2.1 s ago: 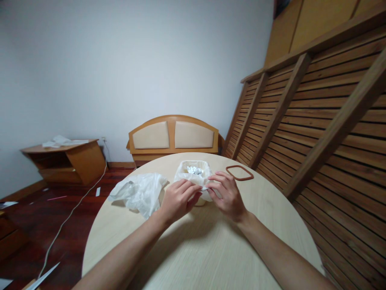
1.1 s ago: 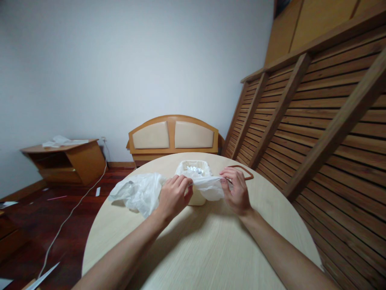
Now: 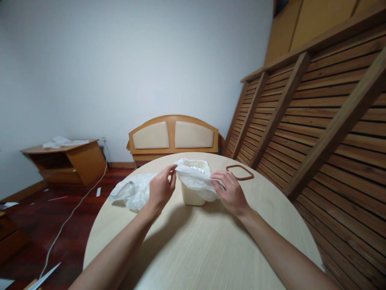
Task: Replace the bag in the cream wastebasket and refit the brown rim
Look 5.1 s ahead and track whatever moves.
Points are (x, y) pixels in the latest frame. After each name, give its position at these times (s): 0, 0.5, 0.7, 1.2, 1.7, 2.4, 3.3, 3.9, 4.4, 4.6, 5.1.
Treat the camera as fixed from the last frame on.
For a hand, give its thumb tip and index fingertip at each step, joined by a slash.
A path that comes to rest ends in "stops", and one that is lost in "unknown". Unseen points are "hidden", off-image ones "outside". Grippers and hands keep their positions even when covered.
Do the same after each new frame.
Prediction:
white plastic bag with trash: (197, 177) (198, 177) (198, 177) (205, 179) (214, 179) (210, 182) (215, 188) (211, 184) (205, 186) (203, 186) (198, 180)
cream wastebasket: (194, 191) (194, 191) (194, 191) (194, 191) (196, 191) (198, 195) (193, 194) (185, 186) (183, 179) (182, 177) (183, 181)
left hand: (174, 173)/(177, 167) (190, 182)/(192, 177) (192, 184)/(193, 182) (189, 181)/(192, 175) (191, 182)/(193, 181) (195, 187)/(199, 184) (190, 183)/(190, 182) (184, 178)/(183, 176) (191, 183)/(194, 176) (191, 184)/(193, 176) (199, 193)/(201, 193)
right hand: (213, 181)/(210, 178) (213, 185)/(208, 179) (210, 190)/(205, 183) (225, 172)/(222, 176) (239, 167)/(235, 171) (220, 178)/(213, 171) (232, 168)/(229, 166) (234, 170)/(229, 169) (221, 177)/(219, 177) (216, 187)/(213, 186) (207, 196)/(204, 195)

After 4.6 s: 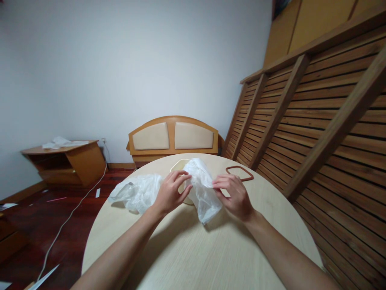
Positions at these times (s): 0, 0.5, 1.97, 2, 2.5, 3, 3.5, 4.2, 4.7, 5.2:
white plastic bag with trash: (203, 188) (198, 181) (199, 185) (199, 185) (200, 185) (202, 178) (199, 187) (201, 186) (212, 184) (215, 181)
cream wastebasket: (182, 179) (181, 169) stops
left hand: (191, 185)/(192, 177) (198, 194)/(200, 194) (182, 179)/(188, 180) (181, 179)/(187, 179) (182, 179)/(189, 179) (205, 197)/(207, 189) (186, 181)/(189, 182) (176, 173)/(177, 172) (191, 193)/(193, 188) (186, 193)/(190, 190)
right hand: (216, 188)/(212, 188) (207, 197)/(203, 196) (211, 187)/(210, 186) (211, 187)/(209, 187) (221, 182)/(217, 180) (211, 190)/(208, 190) (217, 185)/(212, 183) (229, 175)/(227, 174) (245, 167)/(246, 165) (255, 169)/(257, 169)

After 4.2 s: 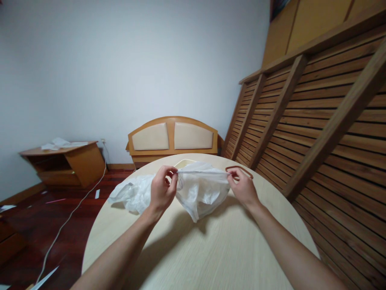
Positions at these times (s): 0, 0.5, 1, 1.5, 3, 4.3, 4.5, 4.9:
white plastic bag with trash: (201, 186) (212, 184) (215, 181) (205, 175) (203, 174) (202, 182) stops
left hand: (176, 173)/(177, 172) (191, 193)/(193, 188) (186, 193)/(190, 190) (162, 165)/(161, 165) (157, 165)/(156, 167) (202, 215)/(209, 215) (196, 204)/(204, 205) (188, 191)/(193, 192)
right hand: (228, 175)/(227, 174) (244, 167)/(245, 165) (254, 168)/(256, 168) (242, 173)/(245, 171) (246, 172)/(249, 165) (214, 185)/(211, 184) (221, 183)/(219, 183) (220, 202)/(218, 202)

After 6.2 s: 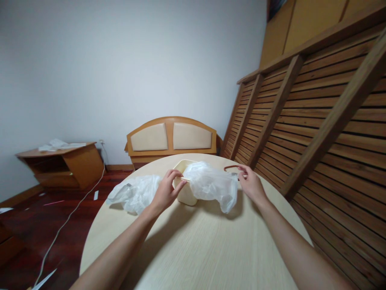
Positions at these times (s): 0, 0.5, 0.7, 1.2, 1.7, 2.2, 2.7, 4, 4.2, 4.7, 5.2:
white plastic bag with trash: (211, 184) (204, 183) (206, 183) (209, 184) (206, 182) (206, 176) (209, 182) (204, 173) (204, 175) (208, 182) (207, 187)
cream wastebasket: (186, 186) (188, 175) (190, 173) (191, 175) (186, 170) (181, 165) (187, 168) (176, 163) (176, 163) (184, 170) (191, 174)
left hand: (185, 180)/(183, 177) (195, 190)/(194, 187) (197, 194)/(198, 191) (194, 195)/(195, 191) (189, 187)/(189, 183) (185, 182)/(183, 179) (190, 187)/(190, 185) (180, 179)/(179, 175) (180, 179)/(179, 177) (188, 187)/(189, 184) (194, 194)/(196, 192)
right hand: (238, 172)/(237, 165) (196, 202)/(204, 169) (201, 200)/(207, 169) (212, 192)/(213, 168) (217, 197)/(207, 174) (228, 190)/(213, 172) (208, 199)/(217, 164) (235, 190)/(225, 172) (235, 194)/(220, 179) (206, 200)/(212, 167) (210, 197)/(202, 172)

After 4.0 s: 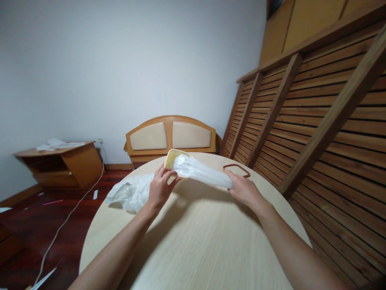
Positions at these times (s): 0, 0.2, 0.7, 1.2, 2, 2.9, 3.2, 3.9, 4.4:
white plastic bag with trash: (203, 172) (202, 174) (206, 180) (205, 186) (203, 181) (202, 177) (201, 174) (209, 181) (210, 191)
cream wastebasket: (174, 162) (174, 162) (182, 168) (189, 173) (186, 169) (184, 168) (181, 167) (180, 166) (178, 168)
left hand: (179, 177)/(177, 174) (179, 178)/(177, 176) (186, 185)/(187, 183) (192, 192)/(194, 191) (188, 188)/(189, 186) (185, 186)/(185, 182) (185, 185)/(182, 181) (176, 179)/(175, 176) (176, 177)/(172, 173)
right hand: (233, 188)/(223, 170) (233, 192)/(219, 177) (204, 198)/(210, 165) (208, 196)/(201, 170) (208, 192)/(202, 171) (208, 181)/(216, 185) (210, 180)/(217, 186) (225, 171)/(225, 177) (220, 175)/(223, 183)

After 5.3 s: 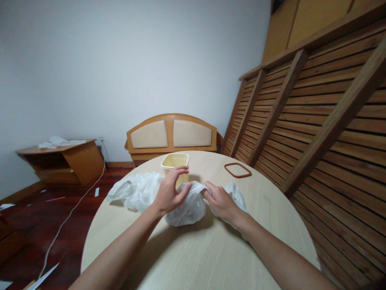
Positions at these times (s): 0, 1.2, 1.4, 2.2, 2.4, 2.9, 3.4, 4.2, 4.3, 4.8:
white plastic bag with trash: (192, 205) (196, 201) (198, 201) (199, 197) (200, 198) (200, 199) (203, 200) (203, 202) (205, 203) (207, 208)
left hand: (190, 184)/(190, 172) (193, 210)/(195, 205) (201, 212)/(201, 191) (198, 202)/(196, 197) (201, 199)/(195, 203) (196, 196)/(195, 198) (198, 200)/(198, 193) (190, 217)/(198, 194) (188, 219)/(198, 194) (197, 234)/(200, 192)
right hand: (201, 189)/(204, 197) (233, 188)/(223, 183) (233, 187)/(221, 183) (235, 189)/(227, 176) (234, 187)/(228, 182) (227, 185)/(222, 176) (225, 181)/(225, 181) (239, 171)/(237, 172) (242, 169)/(241, 170) (234, 172)/(233, 167)

